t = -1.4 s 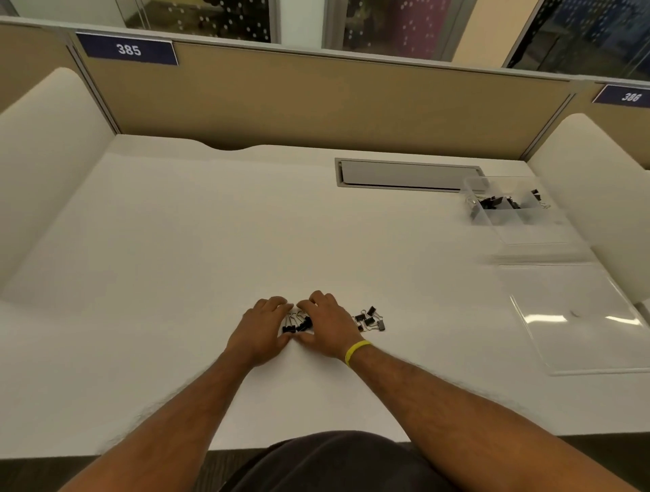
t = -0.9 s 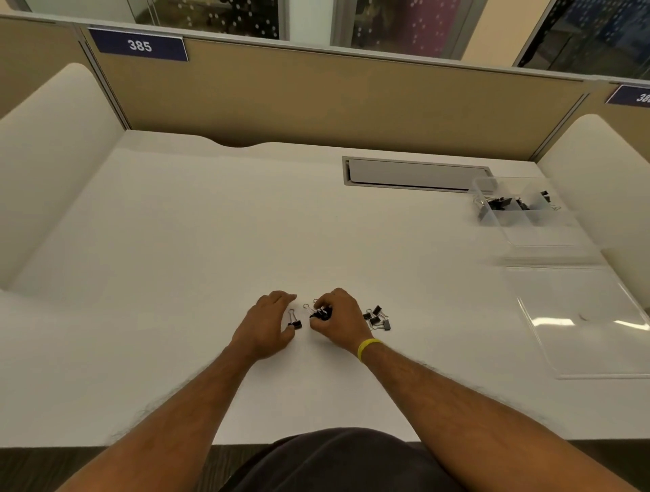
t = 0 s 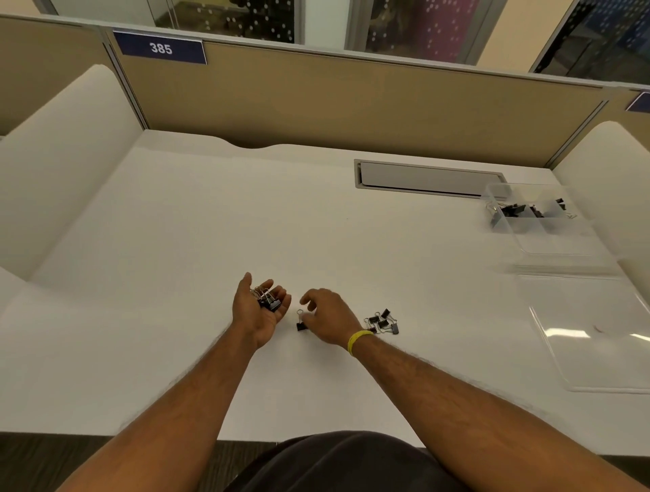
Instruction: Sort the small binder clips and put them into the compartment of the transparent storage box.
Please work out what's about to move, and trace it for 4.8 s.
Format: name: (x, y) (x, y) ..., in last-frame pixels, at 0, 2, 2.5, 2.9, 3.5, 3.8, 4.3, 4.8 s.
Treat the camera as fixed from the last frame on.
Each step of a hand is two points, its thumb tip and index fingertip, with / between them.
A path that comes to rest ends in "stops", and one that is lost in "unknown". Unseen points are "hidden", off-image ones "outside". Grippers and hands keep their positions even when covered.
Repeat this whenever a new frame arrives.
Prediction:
bunch of black binder clips: (268, 299) (501, 299) (536, 271) (544, 234) (517, 245) stops
left hand: (254, 276)/(275, 285) (550, 272)/(527, 283) (529, 253)/(521, 251) (525, 232)/(500, 238) (506, 233)/(493, 234) (491, 246)/(476, 242) (394, 300)/(385, 281) (385, 336)/(379, 306)
right hand: (301, 313)/(302, 304) (529, 268)/(502, 272) (582, 256)/(561, 253) (577, 212)/(559, 217) (582, 224)/(564, 226) (534, 250)/(533, 241) (446, 307)/(457, 276) (391, 337)/(391, 301)

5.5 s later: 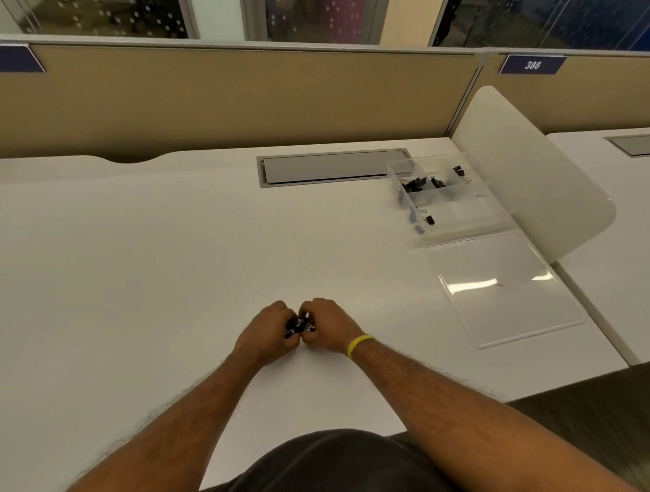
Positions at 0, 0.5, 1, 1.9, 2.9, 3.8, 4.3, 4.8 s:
bunch of small black binder clips: (300, 325) (300, 319) (315, 312) (335, 309) (349, 314) (452, 252) (459, 198) (452, 212)
left hand: (297, 331)/(296, 327) (291, 318)/(296, 317) (301, 306)/(306, 306) (302, 316)/(303, 303) (341, 307)/(339, 289) (414, 259)/(417, 244) (424, 231)/(423, 218) (431, 234)/(422, 212)
right hand: (306, 332)/(303, 320) (311, 330)/(307, 321) (327, 311)/(316, 307) (341, 289)/(328, 298) (372, 287)/(343, 297) (458, 237)/(457, 237) (461, 197)/(458, 195) (457, 203)/(462, 186)

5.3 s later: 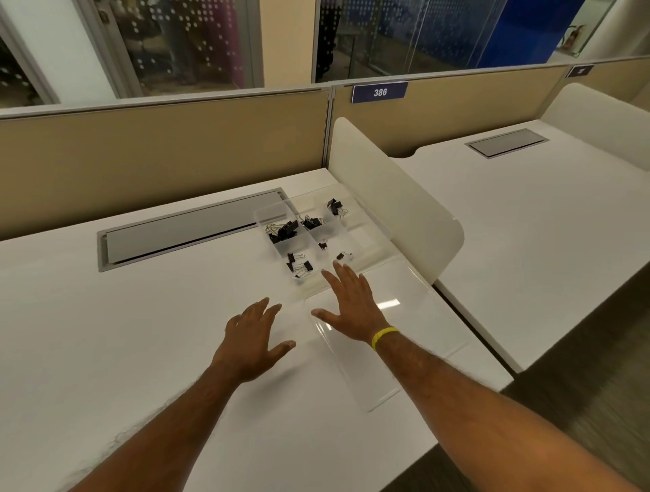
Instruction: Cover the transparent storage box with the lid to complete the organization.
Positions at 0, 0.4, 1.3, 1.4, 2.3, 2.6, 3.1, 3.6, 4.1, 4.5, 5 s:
transparent plastic lid: (386, 321) (386, 321) (378, 328) (381, 328) (363, 327) (320, 295) (310, 288) (320, 240) (321, 231) stops
left hand: (295, 338)/(278, 302) (279, 386)/(270, 341) (334, 371)/(319, 330) (337, 370)/(320, 330) (285, 338)/(283, 327) (234, 307)/(241, 306) (233, 281)/(235, 282) (263, 243)/(249, 237) (283, 230)/(268, 225) (285, 238)/(263, 228) (303, 236)/(269, 229)
right hand: (314, 310)/(326, 269) (317, 377)/(332, 329) (409, 317)/(425, 294) (411, 315)/(427, 293) (423, 309)/(413, 302) (397, 296)/(391, 289) (376, 254)/(375, 254) (367, 207)/(371, 201) (353, 211)/(360, 200) stops

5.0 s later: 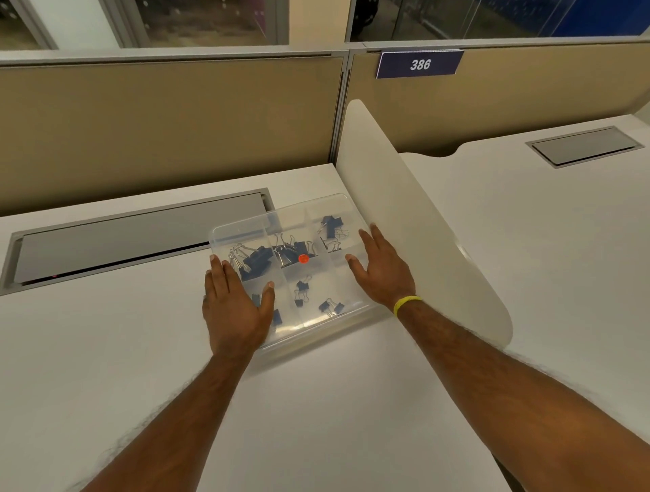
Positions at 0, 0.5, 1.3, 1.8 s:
left hand: (268, 283)/(226, 263) (273, 284)/(234, 260) (284, 287)/(243, 229) (284, 286)/(245, 227)
right hand: (350, 254)/(363, 228) (349, 258)/(363, 232) (336, 262)/(350, 209) (336, 261)/(340, 209)

